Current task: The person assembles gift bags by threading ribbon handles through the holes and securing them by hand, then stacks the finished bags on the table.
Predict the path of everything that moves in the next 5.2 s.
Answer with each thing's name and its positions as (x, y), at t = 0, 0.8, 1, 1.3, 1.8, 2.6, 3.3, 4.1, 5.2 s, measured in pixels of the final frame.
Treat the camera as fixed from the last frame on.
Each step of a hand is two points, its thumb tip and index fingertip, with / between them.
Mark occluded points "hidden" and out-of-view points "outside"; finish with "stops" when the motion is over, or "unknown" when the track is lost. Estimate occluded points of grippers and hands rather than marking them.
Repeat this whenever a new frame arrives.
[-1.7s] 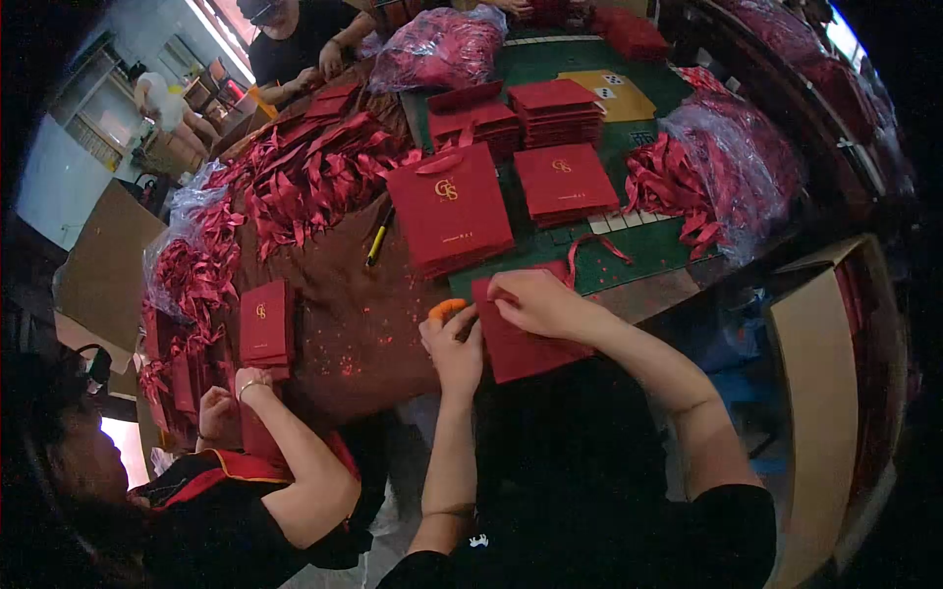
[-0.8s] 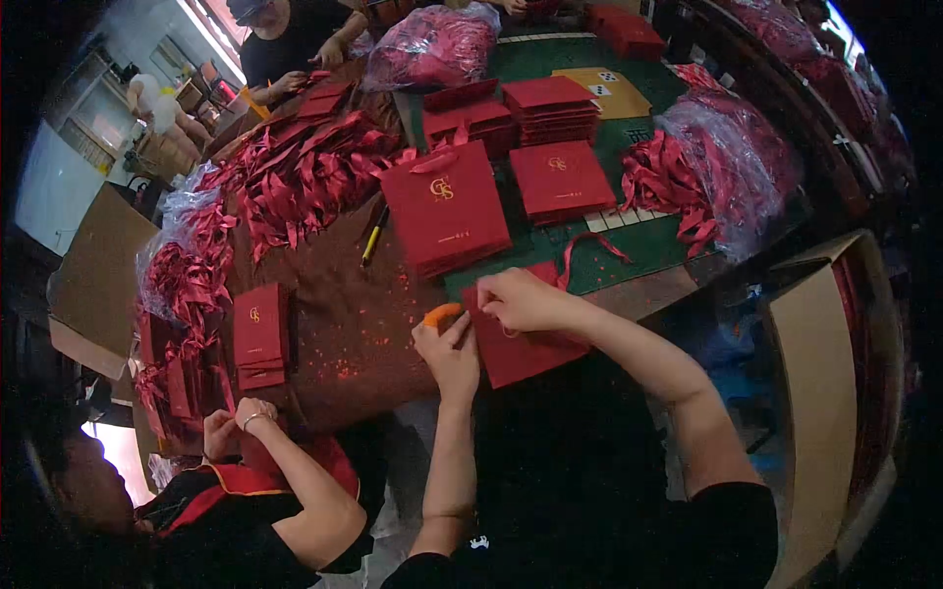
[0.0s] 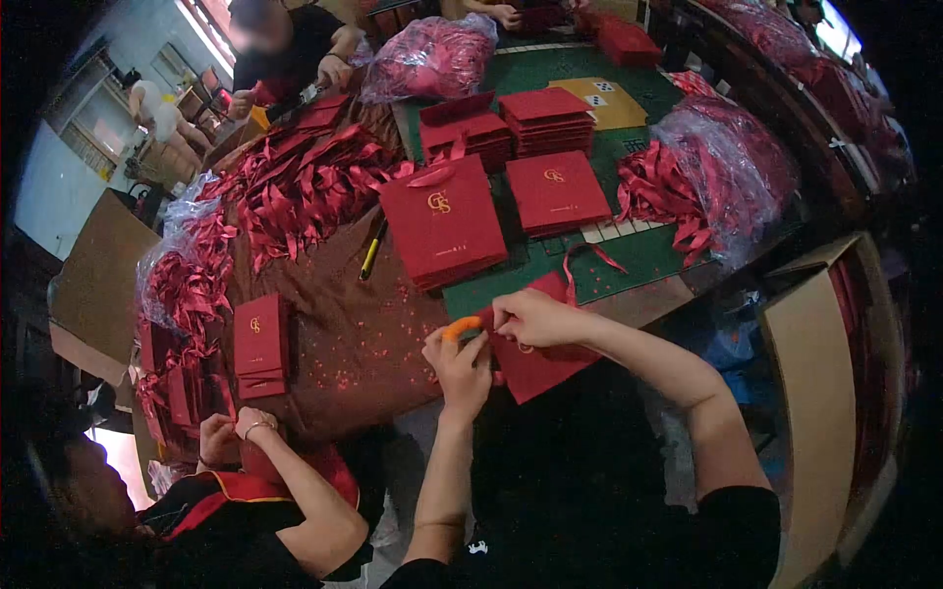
red satin ribbon: (569, 268) (568, 271) (568, 273) (564, 262) (576, 257) (576, 278) (538, 369) (544, 331) (533, 337)
left hand: (483, 348)/(486, 334) (486, 348)/(488, 335) (481, 347)/(486, 328) (480, 345)/(483, 328) (473, 348)/(474, 339) (505, 367)/(493, 336) (509, 367)/(495, 337) (507, 388)/(502, 374) (514, 392)/(512, 376)
right hand: (502, 330)/(504, 327) (496, 332)/(500, 328) (494, 332)/(499, 325) (505, 334)/(503, 320) (522, 336)/(513, 315) (510, 340)/(514, 321) (577, 423)/(569, 430) (536, 376)/(537, 368) (528, 376)/(533, 372)

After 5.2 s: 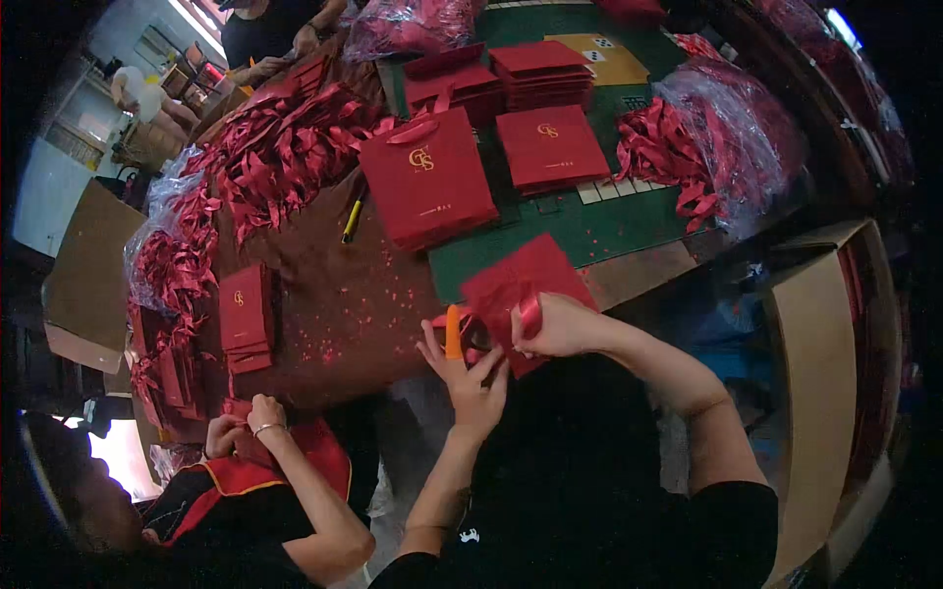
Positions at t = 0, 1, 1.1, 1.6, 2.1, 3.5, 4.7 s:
red paper gift bag: (528, 299) (521, 311) (521, 312) (523, 309) (439, 191) (424, 165) (424, 165)
red paper gift bag: (551, 144) (551, 144) (551, 144) (551, 144) (551, 144) (552, 293) (533, 328)
red satin ribbon: (523, 305) (505, 307) (500, 327) (477, 371) (351, 113) (405, 125) (405, 125)
left hand: (504, 362)/(501, 346) (504, 374)/(501, 371) (477, 380)/(475, 379) (423, 410)/(420, 405) (312, 304)/(303, 269) (527, 289)/(524, 263) (491, 305)/(479, 292)
right hand: (518, 345)/(523, 342) (509, 299)/(526, 314) (508, 293)/(525, 312) (526, 357)/(526, 326) (498, 160)/(514, 126) (598, 258)/(599, 242) (516, 282)/(514, 271)

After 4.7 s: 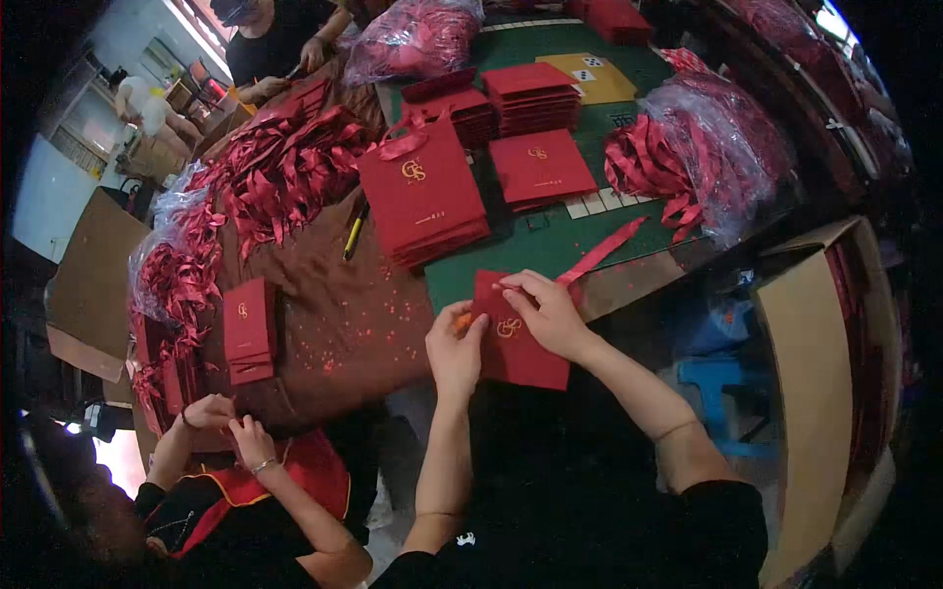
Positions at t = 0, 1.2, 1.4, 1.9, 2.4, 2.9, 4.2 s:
red paper gift bag: (523, 336) (532, 336) (531, 335) (531, 313) (523, 299) stops
red satin ribbon: (592, 258) (594, 258) (590, 259) (597, 259) (591, 309) (585, 351) (506, 297)
left hand: (484, 316)/(473, 304) (495, 318)/(484, 294) (493, 319)/(481, 295) (501, 326)/(486, 299) (489, 300)/(472, 280) (471, 300)/(470, 274) (424, 307)/(415, 279)
right hand: (506, 293)/(505, 283) (495, 309)/(508, 312) (494, 307)/(508, 316) (504, 325)/(518, 325) (501, 294)/(505, 279) (488, 278)/(490, 272) (500, 309)/(511, 296)

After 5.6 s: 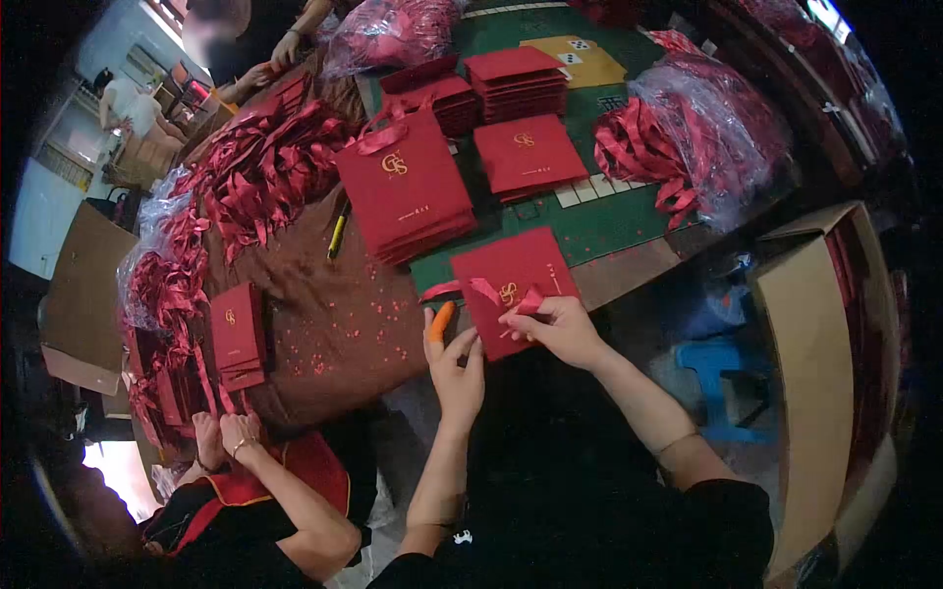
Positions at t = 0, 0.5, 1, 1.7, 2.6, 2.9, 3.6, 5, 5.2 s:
red paper gift bag: (519, 289) (519, 289) (517, 290) (519, 276) (515, 287) (515, 287) (517, 287) (522, 311) (522, 311)
red satin ribbon: (519, 308) (515, 310) (494, 306) (504, 299) (475, 302) (473, 305) (456, 350) (423, 352) (447, 359)
left hand: (477, 341)/(475, 327) (477, 343)/(475, 329) (480, 347)/(480, 331) (487, 346)/(487, 325) (453, 352)/(451, 341) (453, 357)/(451, 350) (419, 368)/(420, 361) (406, 367)/(402, 360) (394, 357)/(366, 336)
right hand: (510, 323)/(504, 322) (506, 338)/(505, 326) (504, 340)/(506, 333) (506, 332)/(507, 318) (527, 287)/(530, 326) (525, 287)/(528, 325) (525, 283)/(530, 321) (603, 170)/(613, 171) (609, 161)/(603, 164)

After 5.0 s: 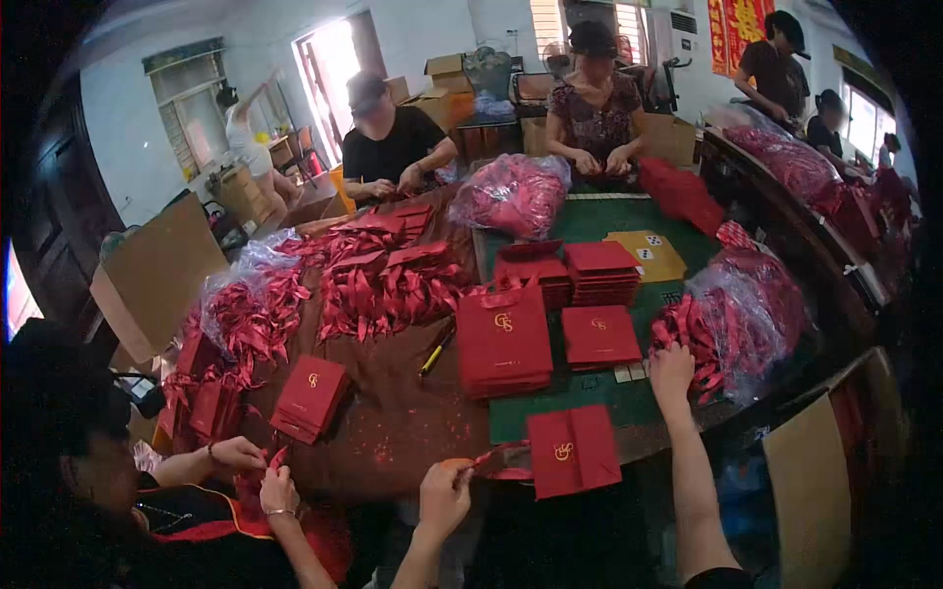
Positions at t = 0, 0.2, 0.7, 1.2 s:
red satin ribbon: (491, 464) (508, 473) (520, 444) hidden
red satin ribbon: hidden hidden (617, 389) (638, 377)
left hand: (468, 474)/(466, 468) (465, 462)/(451, 439) (512, 444)/(508, 432) (525, 444)/(521, 431)
right hand: (653, 355)/(661, 355) (659, 348)/(654, 350) (564, 423)/(560, 424) (586, 415)/(586, 405)

